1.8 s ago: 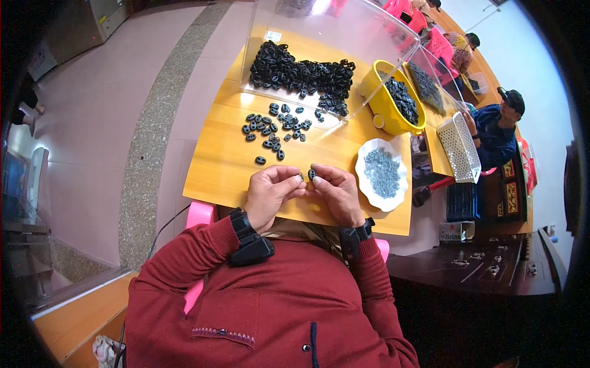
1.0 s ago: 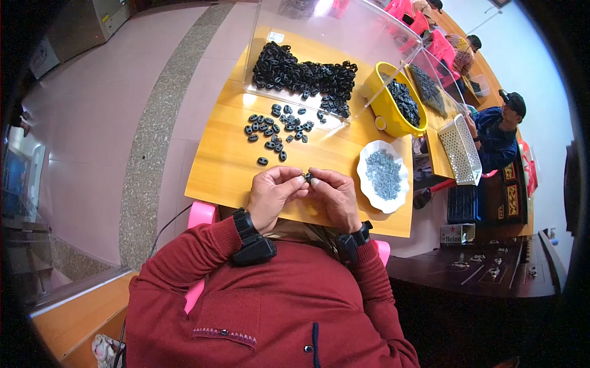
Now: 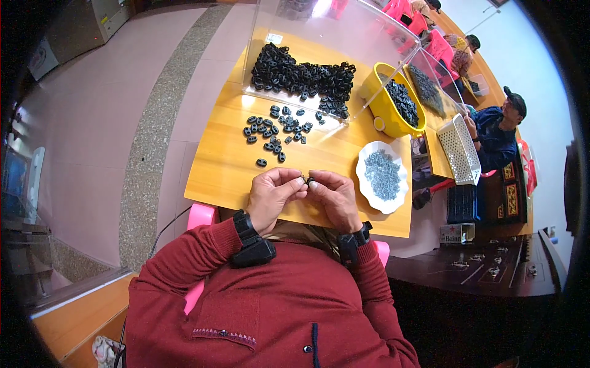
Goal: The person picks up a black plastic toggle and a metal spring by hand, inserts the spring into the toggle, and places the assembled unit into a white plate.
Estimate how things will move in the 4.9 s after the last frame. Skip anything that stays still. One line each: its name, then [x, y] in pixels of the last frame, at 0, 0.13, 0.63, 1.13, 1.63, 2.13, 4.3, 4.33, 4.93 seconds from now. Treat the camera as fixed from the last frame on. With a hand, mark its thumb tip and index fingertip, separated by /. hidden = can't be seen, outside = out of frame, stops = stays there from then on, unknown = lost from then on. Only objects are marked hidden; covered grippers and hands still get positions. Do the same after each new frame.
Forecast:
left hand: [300, 180]/[301, 175] [300, 180]/[301, 175] [300, 181]/[301, 176] [300, 181]/[301, 177] [303, 181]/[303, 177] [304, 185]/[305, 181] [306, 187]/[306, 186] stops
right hand: [315, 183]/[311, 173] [315, 182]/[312, 172] [318, 181]/[314, 171] [318, 181]/[314, 173] [317, 182]/[312, 176] [319, 186]/[313, 180] [415, 103]/[413, 102] [413, 105]/[411, 104] [331, 149]/[331, 145]

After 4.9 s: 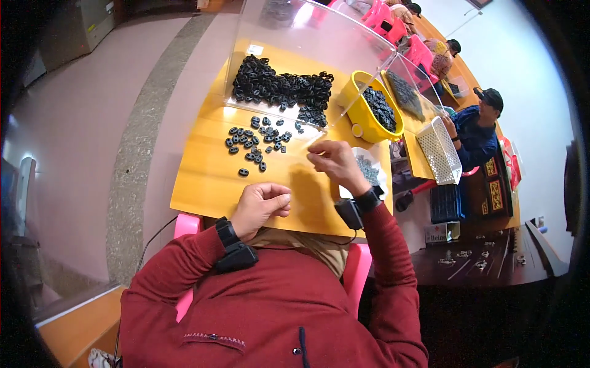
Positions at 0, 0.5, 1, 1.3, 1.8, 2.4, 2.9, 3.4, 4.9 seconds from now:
small black toggle plunger: [283, 148] [284, 153] [285, 172] [286, 185] stops
left hand: [288, 195]/[289, 194] [289, 195]/[291, 193] [280, 183]/[284, 182] [281, 187]/[283, 186] [278, 187]/[279, 188] unknown
right hand: [310, 156]/[311, 152] [289, 156]/[289, 149] [287, 181]/[285, 182] [291, 187]/[286, 184] [350, 187]/[352, 181] [352, 187]/[353, 184] [353, 185]/[353, 184] [352, 186]/[356, 188] [360, 186]/[358, 181]

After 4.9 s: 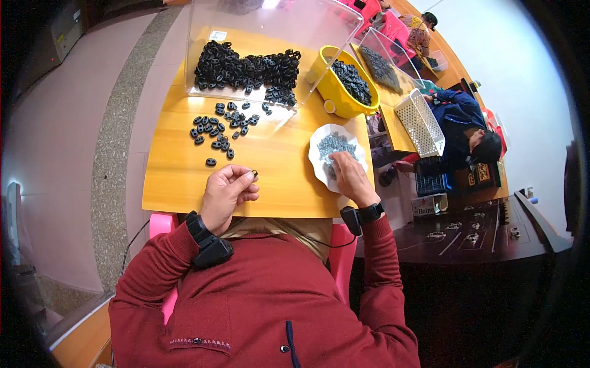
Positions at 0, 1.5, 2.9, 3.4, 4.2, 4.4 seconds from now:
left hand: [251, 174]/[252, 175] [315, 162]/[315, 166] [333, 155]/[333, 160] [335, 158]/[334, 162] stops
right hand: [337, 164]/[334, 159] [322, 162]/[324, 160] [336, 161]/[335, 157] stops

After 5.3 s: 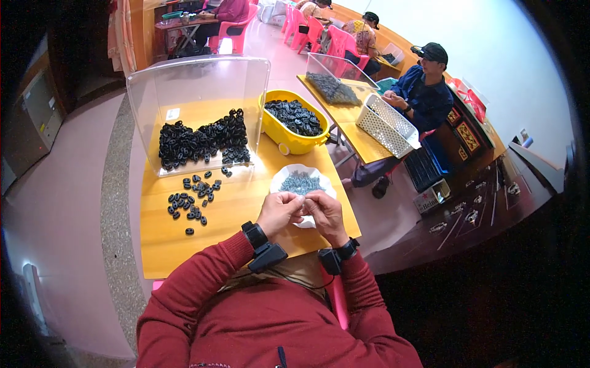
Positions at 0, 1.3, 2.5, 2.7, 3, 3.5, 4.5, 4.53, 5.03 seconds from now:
left hand: [302, 196]/[303, 203] [299, 199]/[302, 204] [297, 203]/[298, 207] [298, 205]/[297, 208] [298, 203]/[297, 207] [296, 203]/[296, 207] [289, 200]/[290, 197] stops

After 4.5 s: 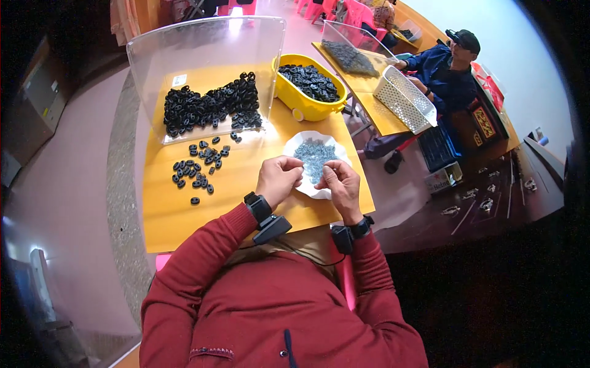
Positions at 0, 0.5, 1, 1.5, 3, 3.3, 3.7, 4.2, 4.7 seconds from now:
small black toggle plunger: hidden hidden [304, 174] [299, 177] [277, 190] stops
small metal spring: hidden hidden [308, 168] [307, 175] [279, 187] [278, 188] [279, 188] stops
left hand: [301, 169]/[302, 165] [304, 172]/[306, 167] [302, 174]/[302, 169] [293, 177]/[296, 174] [273, 190]/[271, 186] stops
right hand: [326, 169]/[323, 167] [318, 171]/[312, 169] [320, 171]/[315, 168] [311, 178]/[309, 176] [289, 190]/[284, 185] [288, 189]/[283, 184] [288, 189]/[284, 185] [286, 192]/[282, 189] [283, 194]/[281, 194]

